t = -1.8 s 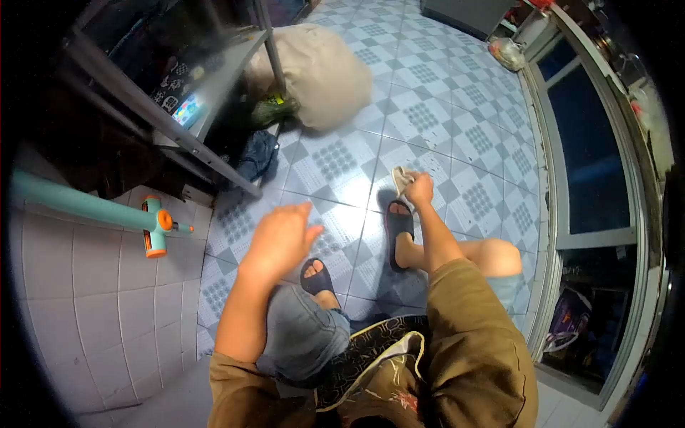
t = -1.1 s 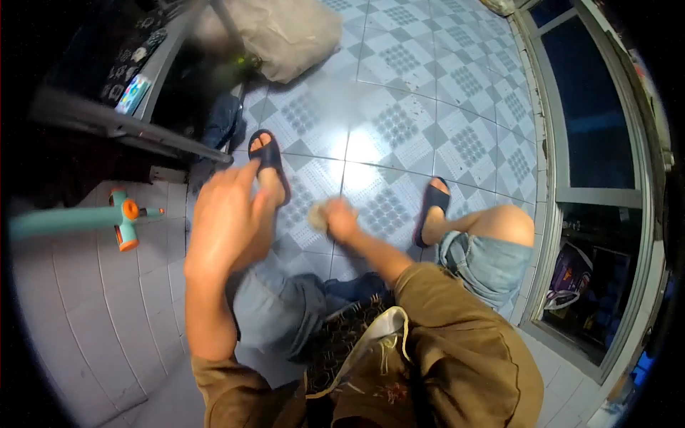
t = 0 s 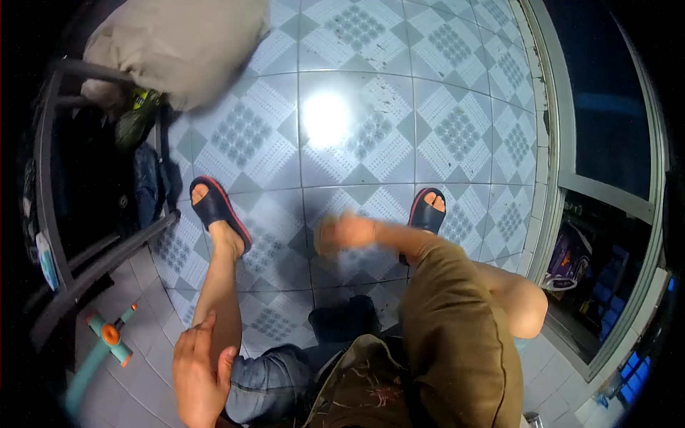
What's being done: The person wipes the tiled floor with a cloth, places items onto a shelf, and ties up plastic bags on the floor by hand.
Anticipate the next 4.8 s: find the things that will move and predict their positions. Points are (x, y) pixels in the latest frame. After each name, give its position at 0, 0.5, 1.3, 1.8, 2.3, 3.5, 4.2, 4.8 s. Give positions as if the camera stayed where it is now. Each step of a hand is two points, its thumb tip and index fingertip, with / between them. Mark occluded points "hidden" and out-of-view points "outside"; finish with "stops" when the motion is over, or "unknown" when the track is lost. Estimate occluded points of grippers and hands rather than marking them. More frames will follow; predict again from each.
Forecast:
beige cleaning cloth: (325, 235) (362, 82) (428, 83) (341, 91) (230, 112) (468, 245) (471, 94) (461, 166)
left hand: (229, 350)/(210, 319) (181, 289)/(158, 237) (226, 66)/(213, 46) (109, 172)/(107, 132) (92, 178)/(96, 119) (479, 2)/outside (513, 28)/(508, 12) (546, 47)/(528, 22)
right hand: (341, 238)/(331, 235) (379, 92)/(365, 76) (438, 98)/(435, 77) (357, 103)/(347, 81) (235, 113)/(229, 110) (464, 251)/(476, 248) (465, 100)/(479, 105) (452, 163)/(468, 167)

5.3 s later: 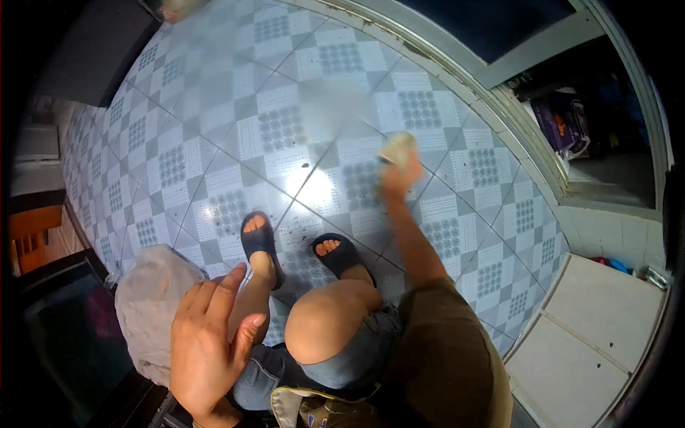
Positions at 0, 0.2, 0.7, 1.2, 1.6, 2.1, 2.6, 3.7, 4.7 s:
beige cleaning cloth: (397, 149) (482, 237) (337, 133) (276, 178) (220, 230) (314, 93) hidden hidden hidden
blue insulated bag: (259, 390) (259, 390) (259, 390) (259, 390) (259, 390) (259, 390) (259, 390) (259, 390) (148, 331)
left hand: (263, 319)/(237, 273) (288, 327)/(257, 279) (275, 307)/(247, 267) (190, 313)/(170, 289) (168, 304)/(157, 282) (166, 301)/(148, 264) (220, 207)/(205, 177) (273, 390)/(272, 381) (140, 338)/(142, 324)
right hand: (392, 165)/(406, 148) (474, 233)/(485, 234) (340, 144)/(349, 130) (279, 184)/(275, 185) (222, 237)/(217, 235) (329, 103)/(318, 85) (453, 279)/(459, 272) (138, 231)/(136, 224) (151, 346)/(130, 354)

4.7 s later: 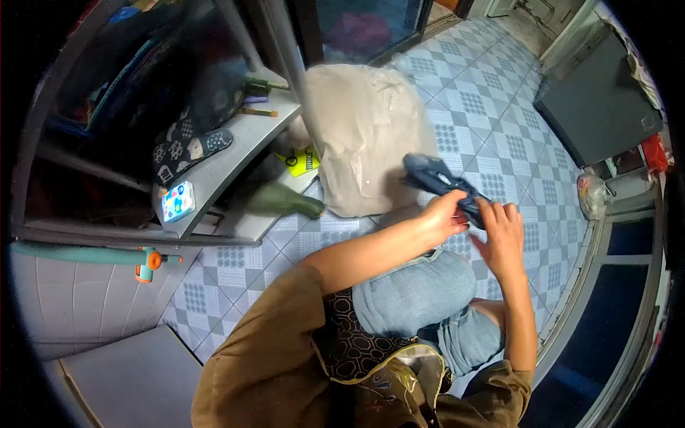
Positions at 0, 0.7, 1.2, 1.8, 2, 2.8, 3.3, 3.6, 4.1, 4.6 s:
blue insulated bag: (441, 182) (470, 190) (475, 193) (474, 208) (482, 212) (517, 212) (524, 184) (532, 205) (534, 221) (536, 227)
long green squash: (283, 200) (277, 221) (258, 223) (172, 187) (163, 164) (171, 161) (257, 128) hidden hidden hidden
left hand: (461, 192)/(465, 198) (296, 211)/(290, 221) (265, 225)/(261, 227) (198, 192)/(192, 186) (177, 154)/(179, 156) (185, 167)/(143, 177) (475, 179)/(479, 154) (542, 179)/(541, 194) (530, 204)/(536, 213) (535, 210)/(540, 217)
right hand: (479, 237)/(483, 204) (510, 216)/(515, 210) (514, 221)/(518, 213) (515, 235)/(521, 229) (521, 244)/(527, 237) (528, 224)/(531, 221) (542, 235)/(544, 233) (533, 250)/(537, 241) (524, 249)/(542, 246) (525, 245)/(535, 236)

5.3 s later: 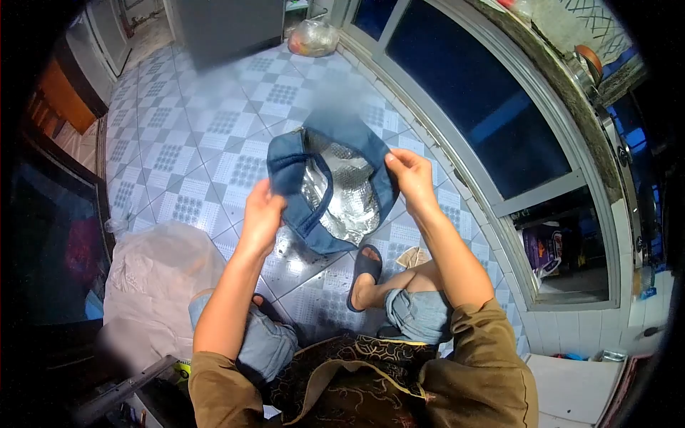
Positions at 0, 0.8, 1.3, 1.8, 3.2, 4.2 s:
blue insulated bag: (332, 184) (333, 182) (314, 176) (306, 165) outside hidden
left hand: (283, 202)/(284, 180) (281, 203)/(279, 182) (291, 193)/(300, 184) (275, 185)/(284, 177) (246, 208)/(240, 195) (258, 239)/(254, 222)
right hand: (385, 157)/(383, 154) (392, 152)/(390, 150) (319, 235)/(312, 218) (310, 269)/(303, 259) outside (325, 222)/(306, 210)

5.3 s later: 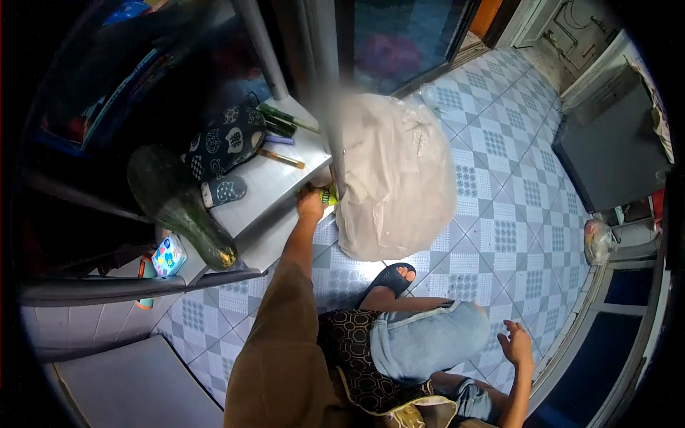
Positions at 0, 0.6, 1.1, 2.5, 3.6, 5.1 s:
large white plastic bag: (394, 177) (394, 177) (392, 178) (423, 205) (337, 232) (331, 223)
left hand: (324, 204)/(317, 190) (326, 213)/(317, 196) (397, 177)/(351, 180) (408, 262)/(408, 232) (249, 226)/(248, 226) (300, 284)/(293, 266)
right hand: (501, 337)/(508, 322) (500, 325)/(506, 311) (505, 326)/(511, 312) (447, 248)/(422, 248) (324, 300)/(319, 270) (258, 223)/(268, 217)

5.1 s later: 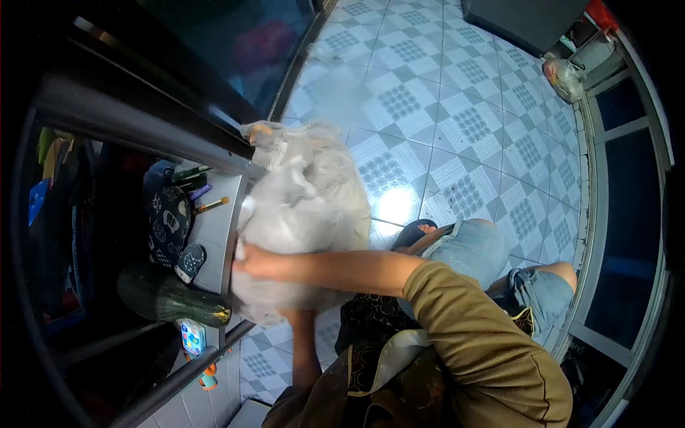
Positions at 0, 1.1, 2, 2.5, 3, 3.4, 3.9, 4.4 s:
large white plastic bag: (302, 219) (299, 214) (307, 220) (296, 255) (286, 248) (278, 247) (265, 273) (269, 256)
left hand: (308, 288)/(293, 277) (257, 270)/(250, 276) (242, 281)/(240, 285) (236, 287)/(235, 289) (253, 272)/(247, 275) (238, 276)/(237, 279) (231, 285)/(233, 286) (241, 249)/(233, 251)
right hand: (236, 265)/(243, 253) (325, 201)/(307, 198) (320, 214)/(328, 211) (222, 268)/(217, 264) (219, 255)/(215, 249) (295, 241)/(299, 226) (245, 272)/(242, 270) (247, 236)/(246, 228)

